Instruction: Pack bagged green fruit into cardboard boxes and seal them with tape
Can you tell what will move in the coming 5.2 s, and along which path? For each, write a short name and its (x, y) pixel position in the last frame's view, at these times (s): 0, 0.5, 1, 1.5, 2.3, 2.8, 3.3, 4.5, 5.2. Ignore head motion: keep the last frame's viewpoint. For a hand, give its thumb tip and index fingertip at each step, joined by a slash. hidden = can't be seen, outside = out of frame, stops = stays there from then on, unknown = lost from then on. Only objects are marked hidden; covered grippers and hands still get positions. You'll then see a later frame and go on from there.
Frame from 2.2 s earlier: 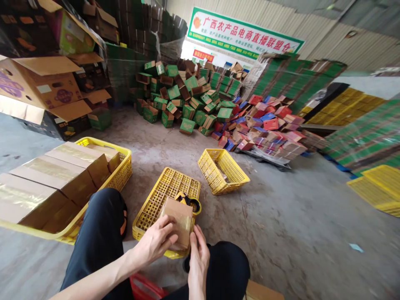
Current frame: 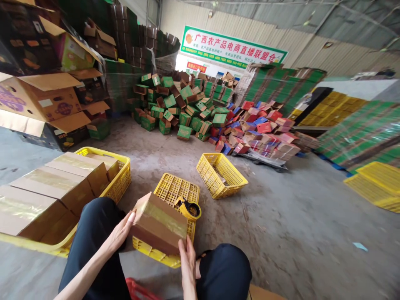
taped brown cardboard box: (159, 224) (170, 230) (167, 231) (168, 231) (168, 230) stops
left hand: (134, 213)/(137, 210) (154, 232)/(152, 218) (168, 254)/(170, 231) (162, 236)/(160, 220) (159, 235)/(158, 220) (158, 234)/(158, 220) (159, 232)/(159, 218) (153, 220)/(150, 205) (171, 252)/(168, 228)

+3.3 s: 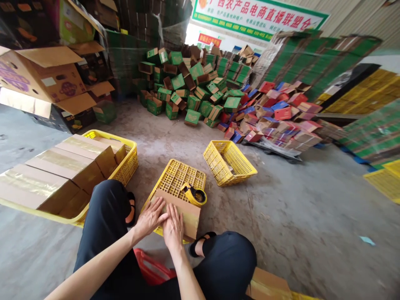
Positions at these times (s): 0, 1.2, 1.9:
left hand: (166, 215)/(166, 202) (160, 203)/(158, 189) (177, 234)/(175, 212)

